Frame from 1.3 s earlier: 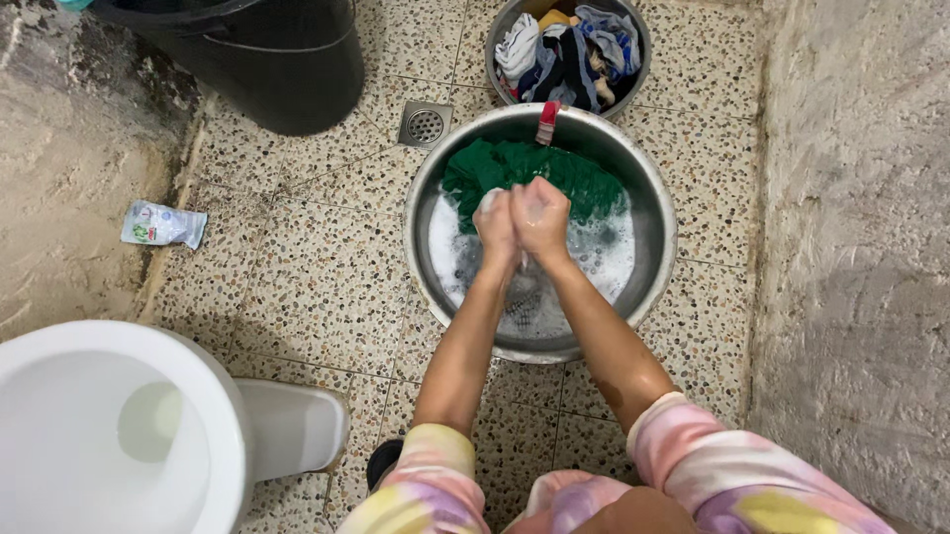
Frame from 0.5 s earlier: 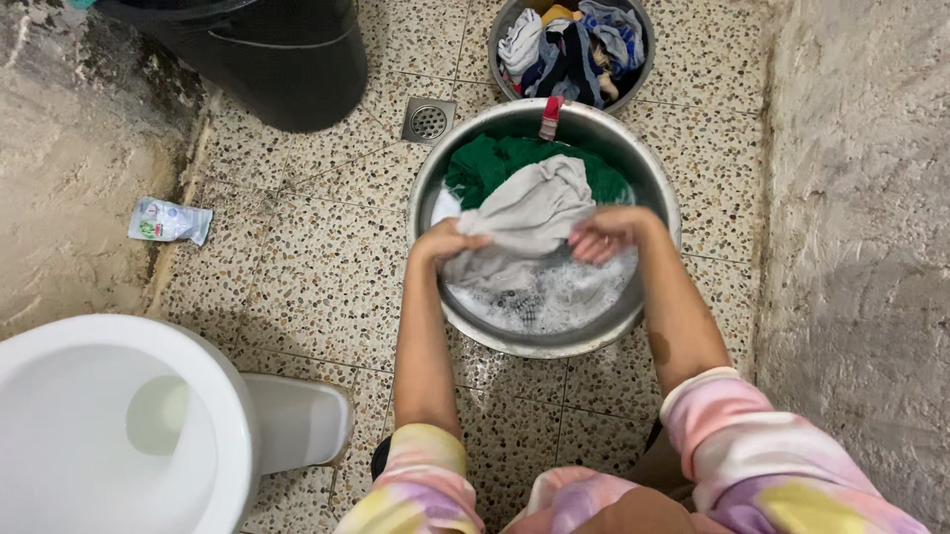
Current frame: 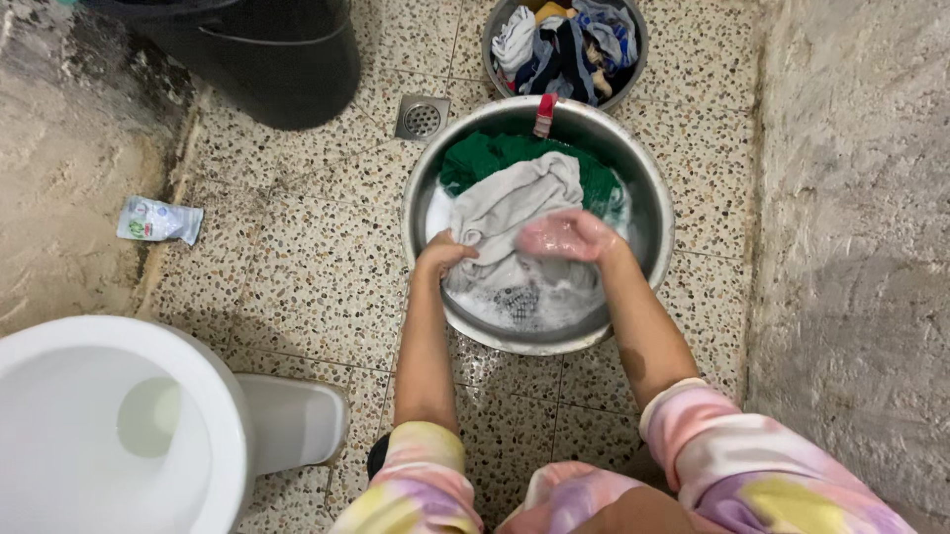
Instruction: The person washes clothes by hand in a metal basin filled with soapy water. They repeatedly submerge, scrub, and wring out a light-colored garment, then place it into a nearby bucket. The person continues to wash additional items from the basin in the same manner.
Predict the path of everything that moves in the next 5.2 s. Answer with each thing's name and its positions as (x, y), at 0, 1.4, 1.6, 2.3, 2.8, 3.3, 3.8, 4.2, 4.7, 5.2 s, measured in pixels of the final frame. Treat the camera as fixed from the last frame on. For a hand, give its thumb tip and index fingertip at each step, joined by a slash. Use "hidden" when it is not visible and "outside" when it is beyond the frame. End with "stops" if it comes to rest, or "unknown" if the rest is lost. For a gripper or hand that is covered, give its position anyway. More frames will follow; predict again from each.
light gray garment: (514, 211) (514, 197) (512, 203) (536, 205) (536, 205) (528, 199) (569, 197) (540, 238) (545, 252) (509, 218)
left hand: (478, 254)/(474, 235) (505, 179)/(503, 174) (512, 182)/(506, 185) (479, 218)/(474, 211) (472, 221)/(467, 219) (513, 219)/(510, 197) (472, 217)/(469, 200) (521, 239)/(513, 216) (518, 265)/(508, 249) (470, 158)/(483, 157)
right hand: (548, 218)/(531, 225) (513, 206)/(518, 178) (528, 195)/(527, 198) (573, 217)/(571, 234) (563, 213)/(549, 219) (516, 202)/(522, 185) (650, 103)/(651, 99) (532, 234)/(547, 204) (537, 247)/(539, 218) (539, 217)/(546, 192)

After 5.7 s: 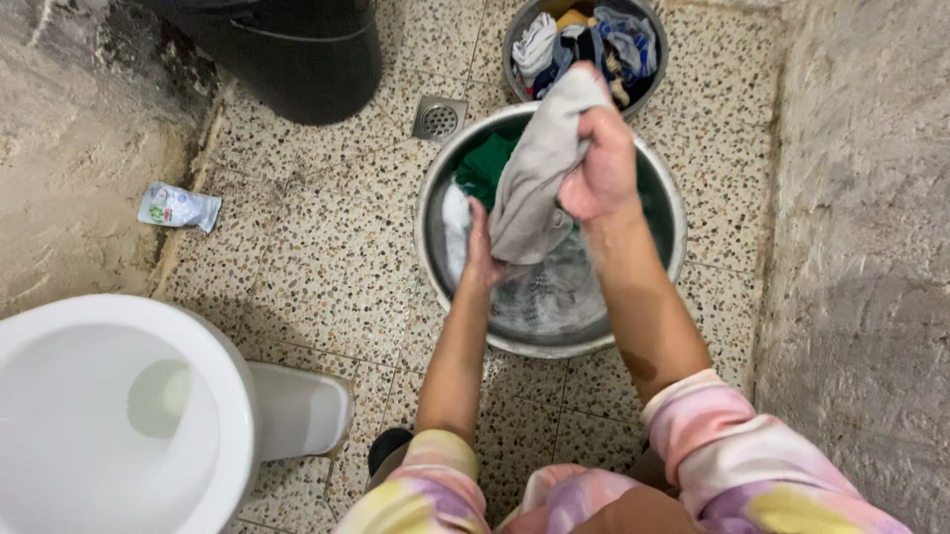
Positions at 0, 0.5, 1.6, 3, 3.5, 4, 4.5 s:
light gray garment: (539, 175) (506, 215) (545, 259) (561, 251) (565, 250) (550, 265) (545, 224)
left hand: (470, 201)/(518, 199) (480, 186)/(500, 174) (522, 222)/(523, 209) (525, 245)/(520, 235) (531, 272)/(523, 262) (521, 226)/(515, 236) (497, 189)/(521, 189)
right hand: (573, 130)/(573, 82) (476, 247)/(518, 175) (583, 252)/(588, 220) (546, 262)/(534, 238) (529, 265)/(524, 245) (547, 252)/(539, 238) (615, 191)/(581, 164)

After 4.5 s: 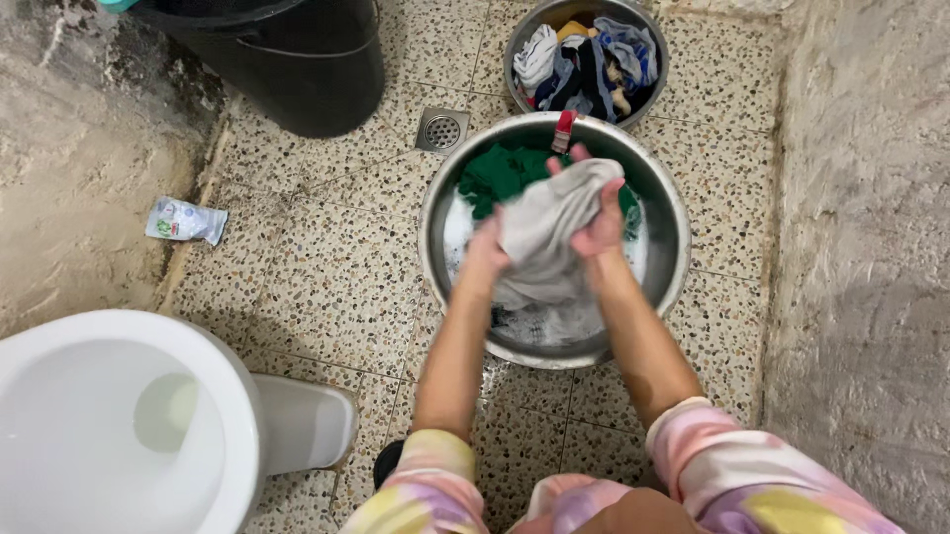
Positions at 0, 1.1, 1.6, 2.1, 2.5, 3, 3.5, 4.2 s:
light gray garment: (546, 230) (556, 218) (600, 205) (548, 260) (543, 262) (540, 265) (523, 202) (527, 210)
left hand: (497, 195)/(522, 194) (562, 238)/(562, 223) (482, 215)/(495, 212) (543, 250)/(540, 234) (553, 274)/(547, 257) (545, 267)/(542, 258) (466, 155)/(492, 149) (499, 193)/(530, 181)
right hand: (615, 197)/(581, 169) (550, 168)/(551, 154) (712, 111)/(717, 116) (586, 225)/(617, 202) (553, 242)/(585, 211) (550, 231)/(574, 211) (558, 210)/(565, 192) (486, 243)/(529, 175)

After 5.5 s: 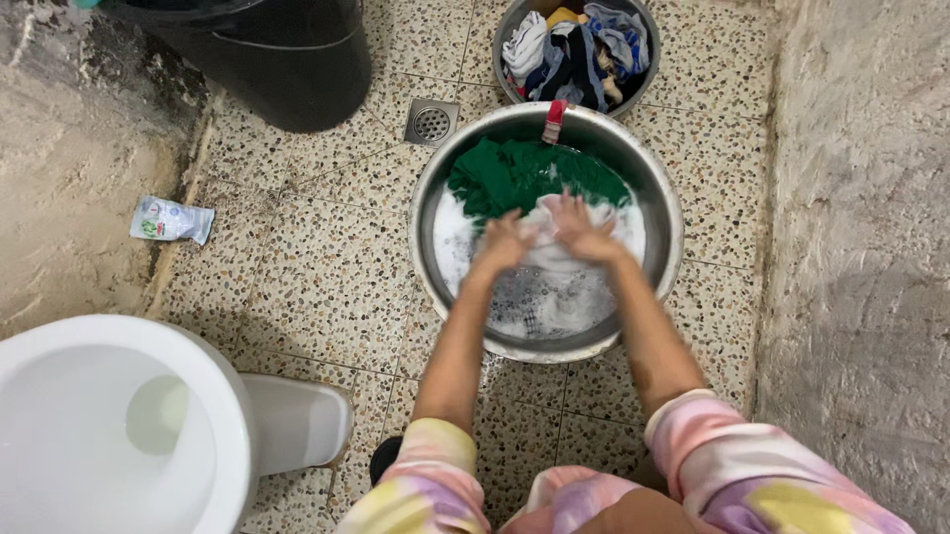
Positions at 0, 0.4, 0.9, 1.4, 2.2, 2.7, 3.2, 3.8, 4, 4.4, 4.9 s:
light gray garment: (548, 245) (544, 260) (547, 265) (534, 255) (546, 198) (505, 221) (544, 247) (546, 250) (563, 224) (554, 237) (537, 262)
left hand: (537, 233)/(525, 214) (535, 273)/(535, 259) (528, 270)/(526, 272) (520, 234)/(537, 223) (469, 214)/(501, 190) (496, 204)/(505, 192) (544, 222)/(537, 222) (542, 245)/(533, 206) (516, 259)/(511, 226) (492, 202)/(481, 180) (533, 263)/(532, 238)
right hand: (550, 225)/(546, 197) (536, 254)/(544, 217) (536, 265)/(545, 261) (525, 255)/(536, 228) (601, 95)/(582, 113) (490, 213)/(514, 182) (549, 209)/(545, 218) (557, 193)/(557, 190) (642, 132)/(643, 135) (637, 171)/(639, 168) (546, 238)/(555, 225)

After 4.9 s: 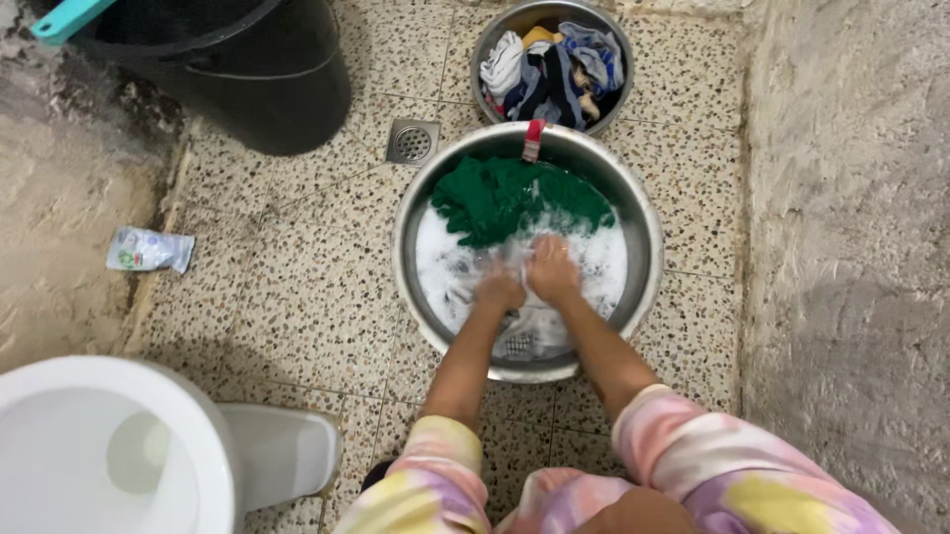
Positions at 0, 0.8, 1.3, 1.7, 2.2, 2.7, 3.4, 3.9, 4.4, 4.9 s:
light gray garment: (522, 282) (511, 265) (520, 256) (517, 246) (522, 207) (504, 245) (494, 221) (493, 226) (505, 223) (505, 209)
left hand: (518, 284)/(516, 258) (484, 187)/(494, 198) (511, 220)/(521, 227) (490, 176)/(496, 178) (519, 242)/(511, 223) (452, 236)/(454, 239) (447, 172)/(462, 167) (458, 195)/(497, 183) (501, 207)/(487, 219) (444, 180)/(448, 192)
right hand: (531, 258)/(539, 245) (521, 257)/(530, 227) (500, 222)/(507, 225) (520, 200)/(511, 187) (534, 137)/(521, 129) (573, 247)/(567, 253) (524, 238)/(537, 198) (458, 272)/(502, 179) (514, 204)/(513, 212) (582, 173)/(593, 148)

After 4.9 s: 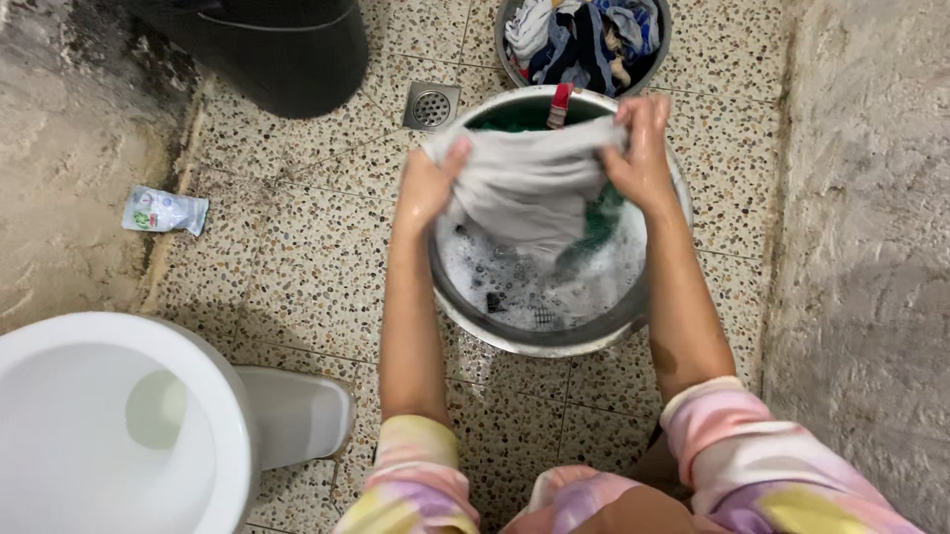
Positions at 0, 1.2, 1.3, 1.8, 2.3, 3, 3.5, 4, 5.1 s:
light gray garment: (527, 181) (533, 173) (520, 166) (520, 189) (536, 185) (543, 193) (551, 191) (533, 205) (557, 229)
left hand: (465, 148)/(469, 162) (507, 151)/(515, 145) (458, 126)/(468, 123) (460, 174)/(509, 158) (510, 195)/(517, 197) (576, 267)/(521, 215) (499, 201)/(518, 167) (461, 196)/(474, 174) (539, 239)/(532, 224)
right hand: (609, 144)/(622, 118) (549, 194)/(565, 167) (563, 170)/(568, 160) (518, 220)/(522, 157) (516, 195)/(523, 197) (561, 180)/(580, 168) (575, 163)/(608, 121) (605, 175)/(599, 157) (547, 226)/(547, 214)

